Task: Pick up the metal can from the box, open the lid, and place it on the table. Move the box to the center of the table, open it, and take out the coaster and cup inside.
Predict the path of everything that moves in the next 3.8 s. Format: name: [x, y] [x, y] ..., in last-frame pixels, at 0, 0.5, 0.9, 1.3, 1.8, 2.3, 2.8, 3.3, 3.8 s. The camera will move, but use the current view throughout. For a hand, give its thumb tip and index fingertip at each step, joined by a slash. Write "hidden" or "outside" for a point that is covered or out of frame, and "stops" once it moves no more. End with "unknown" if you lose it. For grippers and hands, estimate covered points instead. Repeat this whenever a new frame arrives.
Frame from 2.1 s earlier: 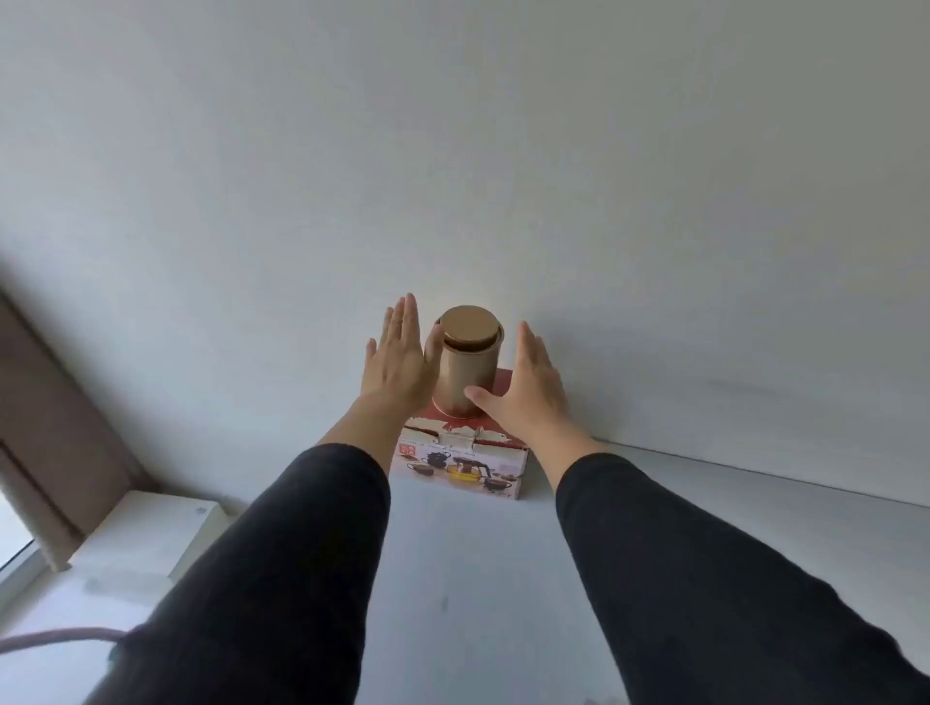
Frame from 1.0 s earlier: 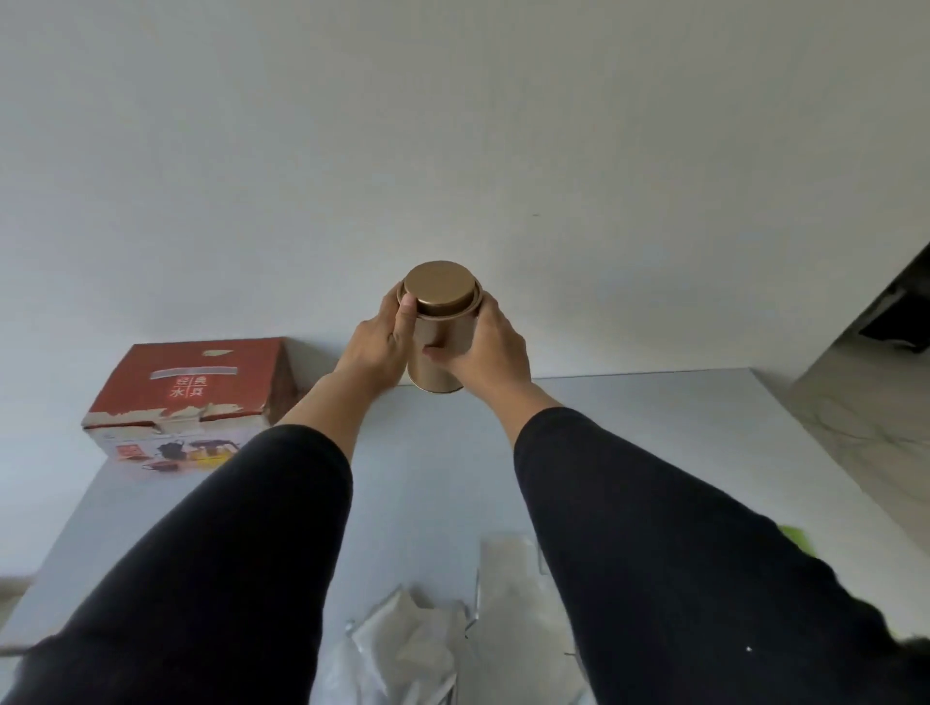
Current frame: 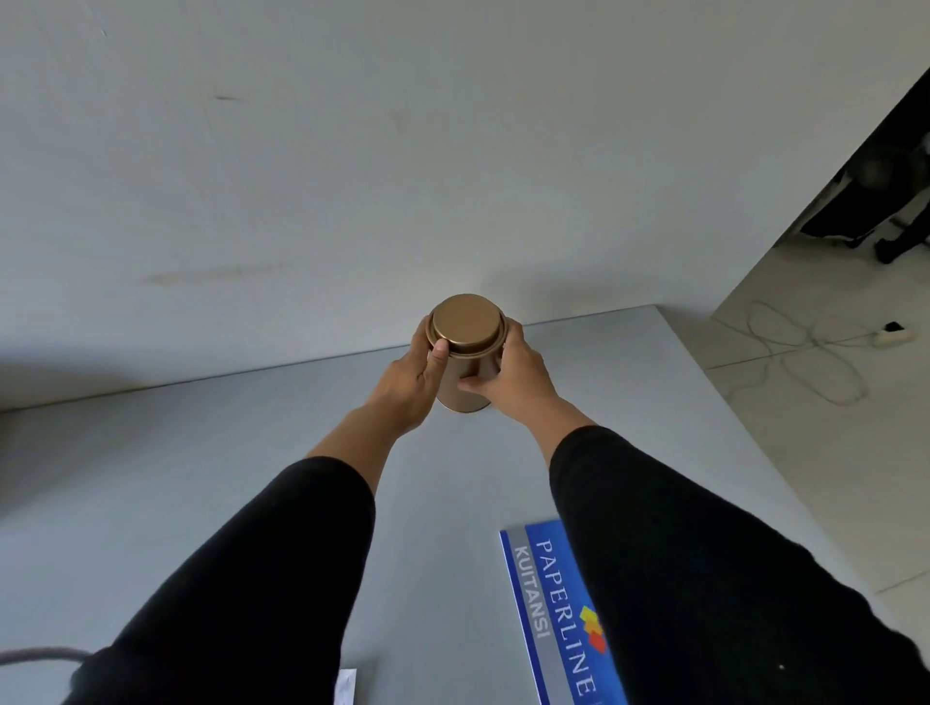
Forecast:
gold metal can: [465, 366] [476, 356] [476, 356] [477, 357] [476, 352] stops
gold can lid: [466, 323] [475, 318] [469, 318] [475, 312] [510, 287] [496, 432] [490, 443] [501, 445] [501, 445]
left hand: [445, 337]/[440, 306] [485, 357]/[432, 306] [508, 355]/[447, 313] [507, 361]/[450, 317] [498, 383]/[421, 330] [442, 454]/[418, 418] [436, 453]/[413, 409] [270, 438]/[234, 413] outside
right hand: [460, 380]/[493, 321] [520, 334]/[516, 291] [458, 337]/[478, 304] [461, 327]/[486, 309] [495, 290]/[517, 283] [475, 445]/[518, 411] [471, 461]/[514, 415] [336, 435]/[377, 381] outside

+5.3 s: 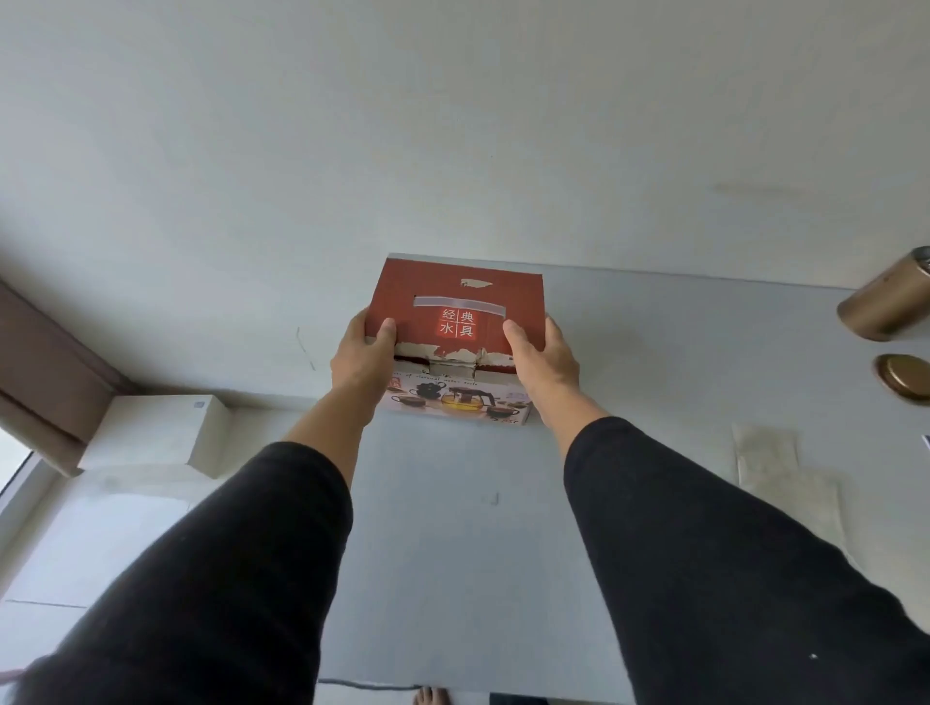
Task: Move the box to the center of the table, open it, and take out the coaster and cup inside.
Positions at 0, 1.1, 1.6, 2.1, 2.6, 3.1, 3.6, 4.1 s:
red cardboard box: [456, 337] [457, 375] [460, 384] [456, 378] [456, 363] [450, 357] [444, 369] [447, 378]
left hand: [385, 316]/[376, 306] [376, 338]/[380, 374] [383, 336]/[361, 377] [390, 266]/[414, 264] [413, 291]/[409, 275] [384, 277]/[397, 260] [360, 352]/[383, 318] [347, 393]/[353, 362]
right hand: [511, 318]/[538, 312] [510, 419]/[510, 427] [477, 432]/[470, 429] [517, 340]/[523, 330] [497, 301]/[534, 287] [414, 327]/[407, 330] [397, 365]/[410, 375] [560, 315]/[565, 288]

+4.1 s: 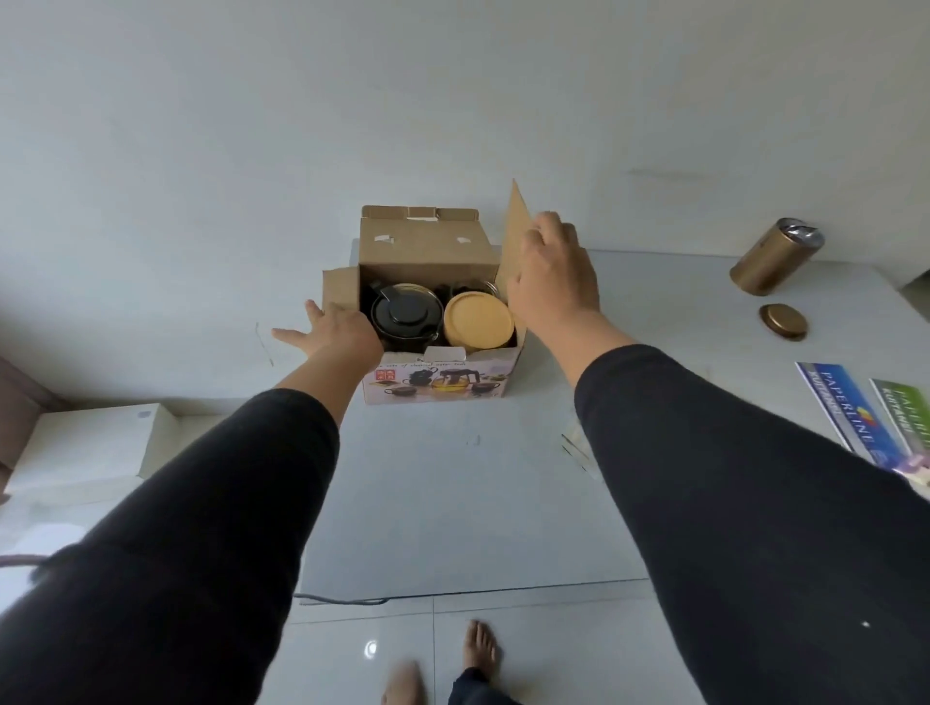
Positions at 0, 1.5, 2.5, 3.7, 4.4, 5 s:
round wooden coaster: hidden hidden hidden [598, 240] [619, 264] [621, 266]
round wooden coaster: hidden hidden [434, 291] [595, 237] [616, 263] [617, 265]
round wooden coaster: [478, 320] [482, 315] [475, 320] [683, 250] [677, 262] [668, 264]
left hand: [344, 350]/[344, 326] [443, 280]/[441, 262] [424, 287]/[423, 269] [565, 237]/[569, 242] [591, 265]/[601, 266] [589, 262]/[605, 262]
right hand: [529, 263]/[530, 243] [459, 342]/[481, 279] [454, 350]/[477, 293] [652, 282]/[686, 238] [657, 284]/[672, 254] [651, 287]/[665, 251]

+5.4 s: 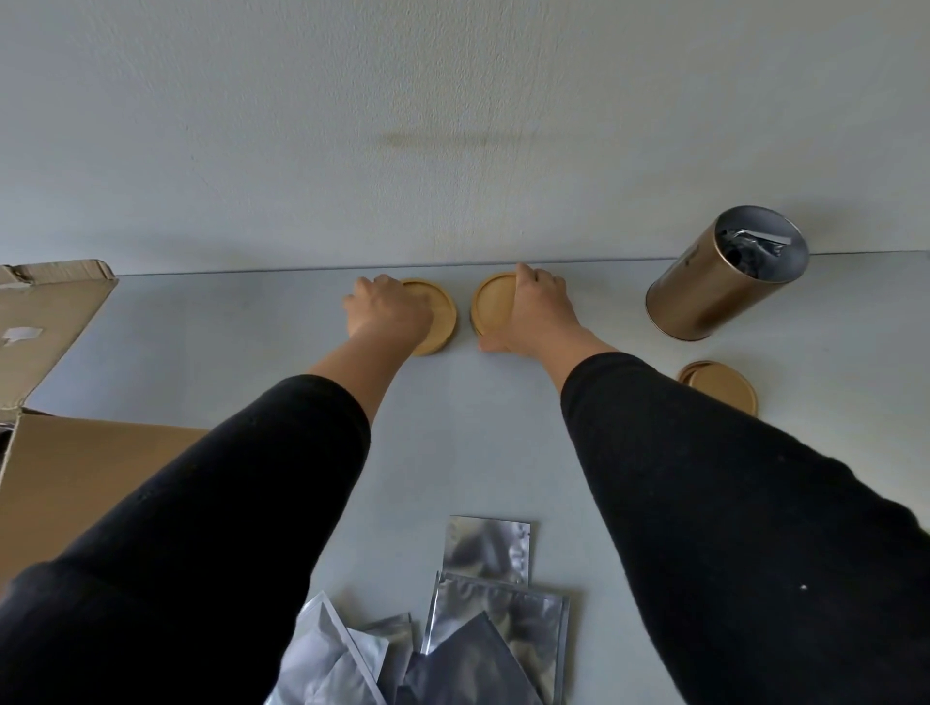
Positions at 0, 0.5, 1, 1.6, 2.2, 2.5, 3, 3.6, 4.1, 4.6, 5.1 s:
round wooden coaster: [420, 315] [418, 310] [418, 395] [423, 412] [417, 421] stops
round wooden coaster: [506, 305] [511, 304] [537, 401] [524, 412] [526, 417] stops
glass cup with black handle: outside outside outside outside outside outside outside outside outside [30, 363] [397, 308]
glass cup with black handle: hidden hidden outside outside outside outside outside outside outside [196, 478] [533, 316]
left hand: [410, 297]/[386, 295] [452, 329]/[385, 260] [452, 430]/[390, 363] [459, 441]/[397, 373] [126, 383]/[124, 349] outside outside outside outside outside [342, 306]/[334, 309]
right hand: [478, 342]/[524, 262] [480, 343]/[531, 255] [492, 442]/[562, 360] [484, 453]/[547, 363] [298, 419]/[336, 336] outside/[5, 502] outside/[10, 512] outside/[6, 482] outside [250, 433]/[301, 371] [589, 280]/[592, 263]

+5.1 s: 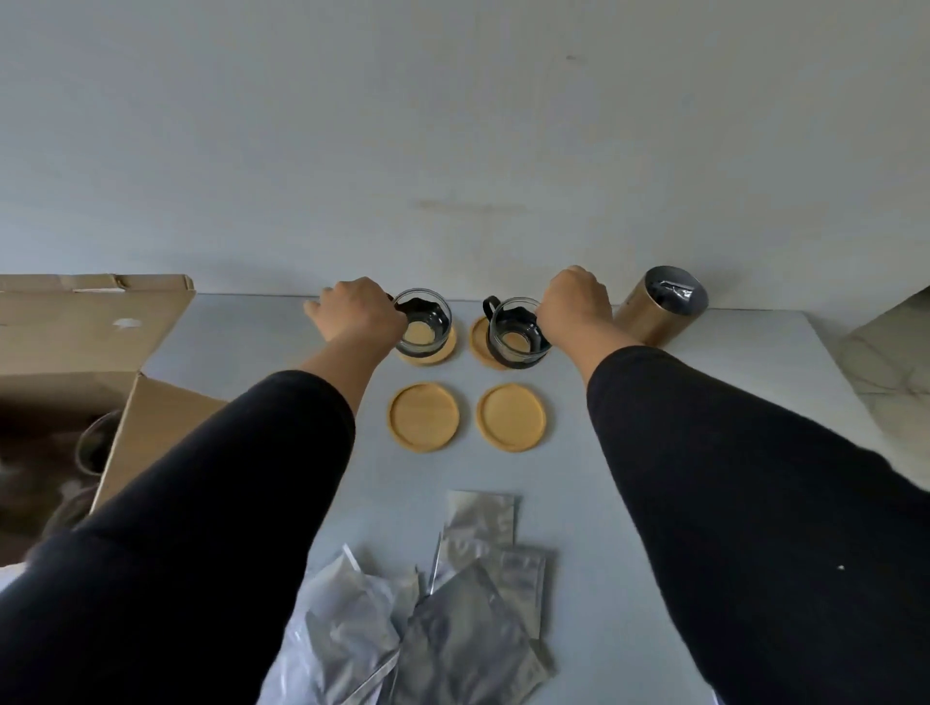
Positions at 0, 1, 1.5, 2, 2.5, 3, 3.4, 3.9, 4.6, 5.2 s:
glass cup with black handle: [100, 442] [100, 442] [100, 442] [100, 442] [100, 442] [118, 445] [143, 438] [85, 424] outside [358, 393]
glass cup with black handle: [98, 510] [98, 510] [98, 510] [98, 510] [98, 510] [92, 517] [109, 517] [75, 504] outside [469, 413]
left hand: [380, 317]/[374, 319] [402, 314]/[388, 325] [359, 273]/[336, 306] [3, 303]/outside [7, 393]/outside [91, 423]/[84, 404] [110, 437]/[113, 413] [55, 407]/[60, 383] outside [318, 365]/[322, 361]
right hand: [559, 306]/[561, 296] [529, 307]/[535, 301] [493, 269]/[503, 271] [245, 306]/[243, 334] [56, 454]/[89, 442] [109, 470]/[130, 460] [121, 467]/[137, 473] [87, 455]/[98, 445] [94, 394]/[20, 414] [516, 387]/[517, 381]

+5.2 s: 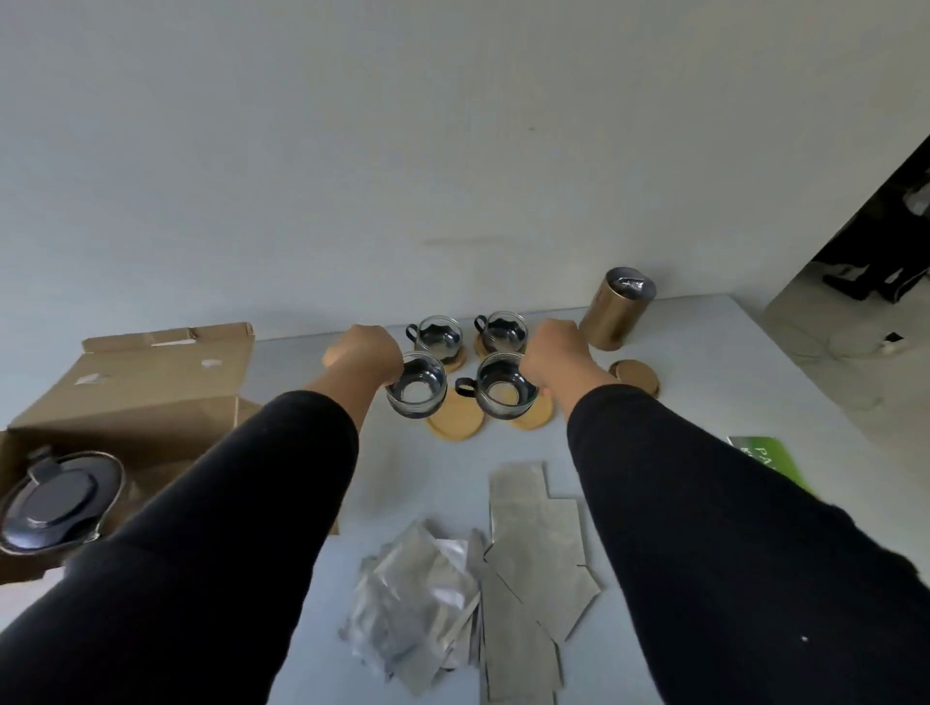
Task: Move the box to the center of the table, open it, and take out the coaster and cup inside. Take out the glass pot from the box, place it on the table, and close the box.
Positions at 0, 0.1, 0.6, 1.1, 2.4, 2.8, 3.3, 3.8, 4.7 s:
glass cup with black handle: [416, 385] [438, 392] [463, 398] [469, 396] [435, 408] stops
glass cup with black handle: [504, 385] [526, 388] [526, 393] [525, 395] [542, 388] stops
glass pot with black lid: [61, 501] [61, 501] [61, 501] [61, 501] [61, 501] [44, 503] [61, 495] [12, 464] [343, 350]
left hand: [380, 370]/[379, 368] [402, 381]/[398, 377] [421, 393]/[427, 394] [427, 390]/[434, 392] outside outside/[59, 436] [22, 451]/[74, 423] outside/[22, 351] [308, 307]/[323, 304]
right hand: [536, 359]/[535, 357] [556, 362]/[556, 358] [556, 381]/[562, 377] [551, 385]/[559, 387] [106, 426]/[131, 414] outside/[95, 441] [29, 551]/[94, 441] outside/[43, 378] [332, 366]/[356, 301]

